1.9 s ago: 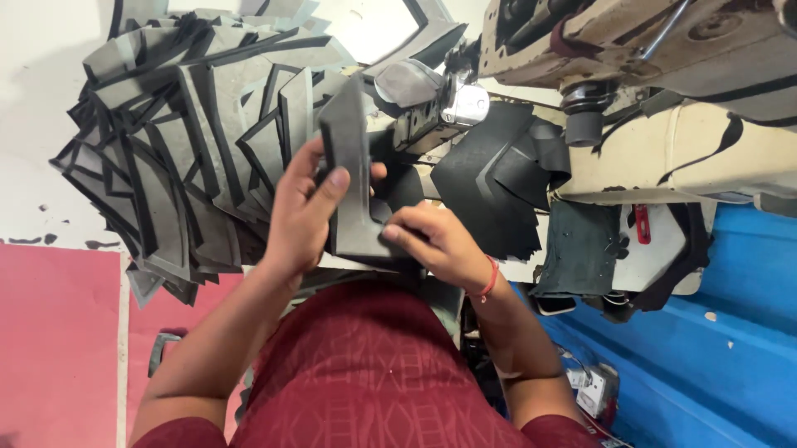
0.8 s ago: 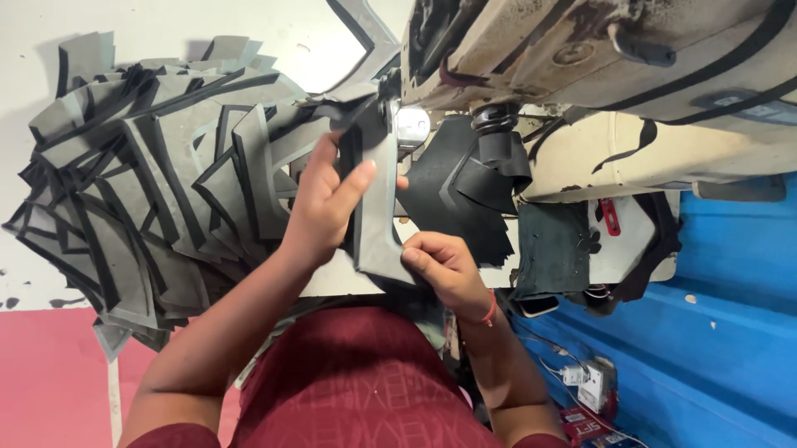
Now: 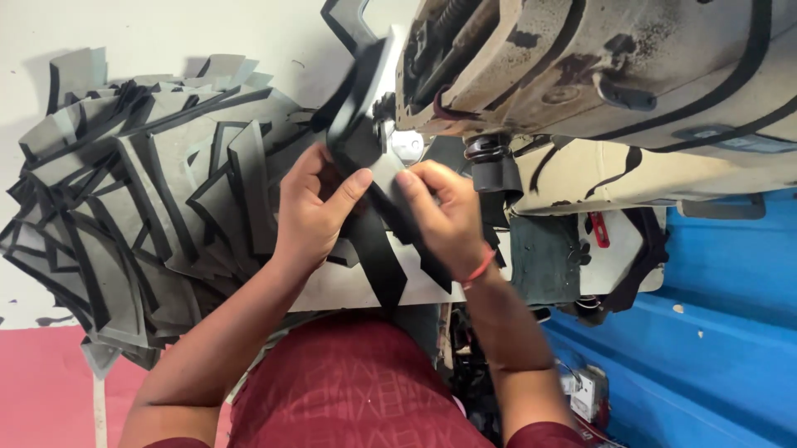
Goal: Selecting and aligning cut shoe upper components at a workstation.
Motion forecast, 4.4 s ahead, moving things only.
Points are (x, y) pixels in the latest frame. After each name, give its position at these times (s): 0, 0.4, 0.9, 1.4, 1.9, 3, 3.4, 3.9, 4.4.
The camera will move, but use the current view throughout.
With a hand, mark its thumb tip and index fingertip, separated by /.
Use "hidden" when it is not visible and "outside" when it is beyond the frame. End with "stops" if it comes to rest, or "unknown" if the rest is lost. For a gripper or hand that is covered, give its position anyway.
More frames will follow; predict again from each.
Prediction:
grey L-shaped shoe upper with black lining: (364, 124) (362, 145) (358, 107) (350, 105) stops
grey L-shaped shoe upper piece: (249, 189) (249, 189) (249, 189) (249, 189) (260, 216) (300, 210) (308, 231) (371, 253) (371, 226)
black L-shaped lining piece: (376, 251) (376, 251) (376, 251) (327, 228) (373, 327) (280, 246) (283, 243) (348, 272) (345, 252)
left hand: (364, 177)/(350, 169) (343, 190)/(343, 189) (341, 126)/(341, 137) (362, 283)/(371, 272) (355, 336)/(366, 327) (291, 244)/(304, 223) (299, 218)/(298, 182) (374, 204)/(370, 175) (373, 171)/(361, 137)
right hand: (396, 182)/(395, 194) (386, 170)/(389, 197) (387, 169)/(368, 182) (357, 231)/(369, 225) (325, 242)/(329, 228) (339, 278)/(329, 254) (349, 271)/(357, 273) (387, 288)/(389, 300) (390, 273)/(390, 285)

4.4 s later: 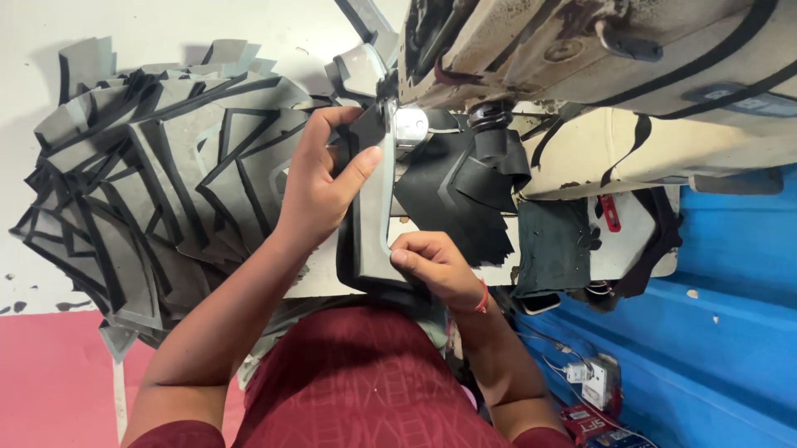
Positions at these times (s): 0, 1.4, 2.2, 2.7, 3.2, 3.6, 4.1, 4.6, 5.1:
grey L-shaped shoe upper piece: (375, 212) (367, 121) (345, 72) (335, 41) (283, 95) (323, 196) (349, 189) (354, 198) (355, 195)
black L-shaped lining piece: (347, 236) (341, 113) hidden hidden hidden hidden hidden hidden hidden
left hand: (374, 154)/(361, 119) (351, 159)/(345, 161) (342, 90)/(325, 52) (313, 43)/(309, 19) (270, 147)/(310, 142) (355, 251)/(375, 226) (338, 108)/(358, 89) (350, 157)/(353, 123) (345, 146)/(351, 123)
right hand: (395, 258)/(395, 271) (390, 153)/(381, 164) (774, 203)/(772, 189) unknown

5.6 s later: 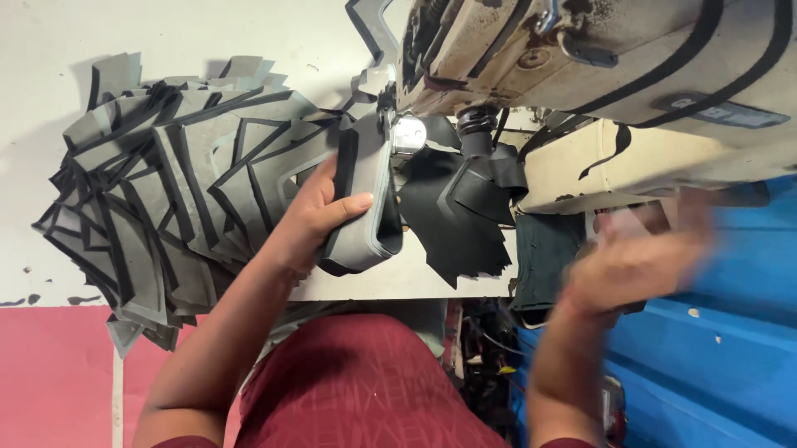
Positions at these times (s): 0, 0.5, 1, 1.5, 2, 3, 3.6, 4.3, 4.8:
grey L-shaped shoe upper piece: (367, 193) (363, 96) (363, 107) (336, 113) stops
grey L-shaped shoe upper piece: (271, 184) (271, 184) (271, 184) (271, 184) (268, 193) (320, 225) (310, 209) (369, 239) (371, 228)
black L-shaped lining piece: (442, 218) (442, 218) (442, 218) (417, 245) (398, 352) (290, 235) (284, 231) (343, 255) (342, 249)
left hand: (364, 195)/(374, 159) (331, 124)/(341, 59) (360, 164)/(348, 112) (374, 295)/(383, 270) (382, 390)/(384, 370) (282, 224)/(307, 213) (304, 243)/(299, 203) (359, 182)/(363, 155) (357, 171)/(369, 152)
right hand: (631, 237)/(654, 205) (672, 177)/(680, 178) (455, 220)/(471, 218) (401, 269)/(407, 255) (273, 259)/(264, 200) (347, 275)/(338, 250) (343, 254)/(338, 238) (389, 276)/(388, 287) (392, 266)/(392, 280)

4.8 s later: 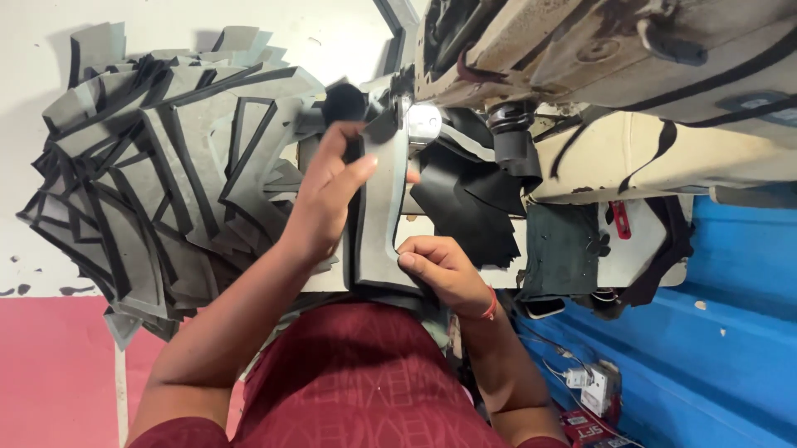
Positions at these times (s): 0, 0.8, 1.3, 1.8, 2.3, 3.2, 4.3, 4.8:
grey L-shaped shoe upper piece: (380, 218) (386, 124) (383, 126) (370, 71) (363, 59) stops
black L-shaped lining piece: (352, 243) (350, 103) (358, 111) (343, 33) hidden hidden hidden hidden
grey L-shaped shoe upper piece: (252, 156) (252, 156) (252, 156) (252, 156) (252, 156) (261, 179) (310, 187) (332, 234)
black L-shaped lining piece: (458, 205) hidden hidden hidden (438, 203) (404, 347) (298, 219) (314, 253)
left hand: (372, 159)/(383, 138) (385, 158)/(378, 145) (366, 178)/(358, 181) (359, 91)/(353, 107) (382, 239)/(393, 218) (376, 383)/(371, 369) (301, 225)/(318, 210) (307, 181)/(324, 171)
right hand: (403, 259)/(402, 273) (433, 158)/(429, 169) (407, 154)/(401, 172) (405, 149)/(388, 165) (418, 209)/(430, 200) (300, 261)/(283, 224) (341, 266)/(337, 237) (369, 272)/(370, 278)

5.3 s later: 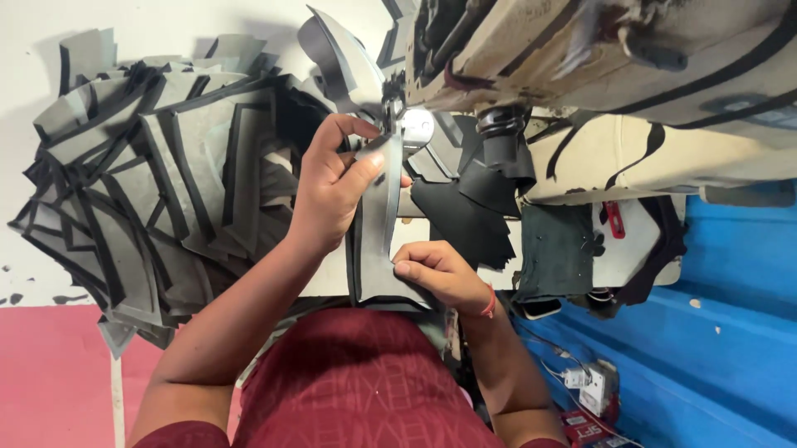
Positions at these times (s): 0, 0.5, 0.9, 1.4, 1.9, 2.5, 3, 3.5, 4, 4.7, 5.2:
grey L-shaped shoe upper piece: (377, 224) (381, 196) (383, 142) (382, 140) (372, 121) (365, 96) stops
black L-shaped lining piece: (352, 249) (358, 221) (357, 136) (359, 119) hidden hidden hidden hidden hidden hidden hidden
grey L-shaped shoe upper piece: (249, 174) (249, 174) (249, 174) (249, 174) (249, 174) (249, 174) (249, 174) (249, 174) (249, 174) (302, 247) (310, 228)
black L-shaped lining piece: (455, 218) (455, 218) (455, 218) (455, 218) (455, 218) (455, 218) (455, 218) (440, 224) (356, 268) (355, 180) (298, 222)
left hand: (376, 160)/(373, 135) (376, 151)/(375, 126) (377, 194)/(374, 168) (365, 171)/(358, 176) (350, 125)/(349, 129) (371, 243)/(377, 225) (396, 260)/(400, 242) (378, 264)/(386, 243) (367, 314)/(365, 300) (306, 247)/(323, 236) (269, 213)/(304, 200)
right hand: (400, 267)/(398, 279) (411, 242)/(411, 258) (423, 185)/(425, 202) (401, 152)/(394, 164) (398, 148)/(386, 168) (399, 230)/(403, 225) (407, 192)/(414, 172) (430, 196)/(435, 190) (294, 201)/(305, 194) (380, 238)/(366, 222) (342, 265)/(325, 239)

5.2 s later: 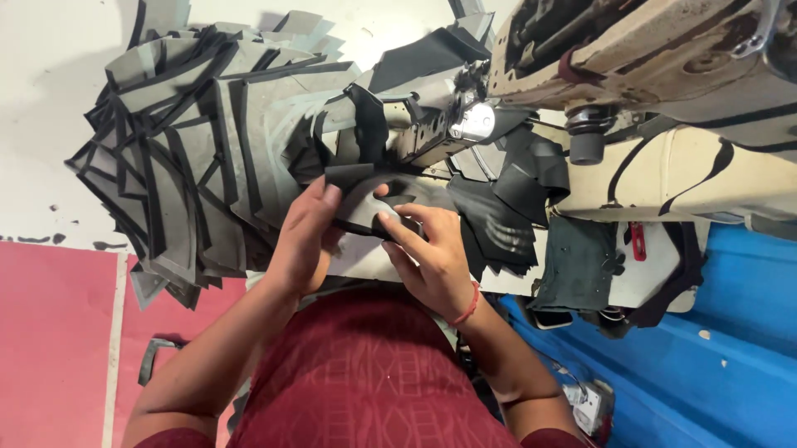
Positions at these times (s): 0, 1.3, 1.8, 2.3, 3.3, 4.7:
grey L-shaped shoe upper piece: (367, 205) (412, 219) (417, 219) (438, 155) (443, 109) (427, 72)
black L-shaped lining piece: (349, 199) (422, 233) (434, 235) (466, 123) (472, 77) hidden
left hand: (333, 184)/(366, 178) (427, 161)/(437, 144) (442, 142)/(442, 113) (431, 180)/(437, 158) (423, 141)/(419, 145) (403, 202)/(406, 209)
right hand: (389, 247)/(381, 217) (429, 267)/(423, 273) (434, 266)/(426, 274) (479, 202)/(475, 219) (469, 143)/(452, 152) (386, 271)/(391, 222)

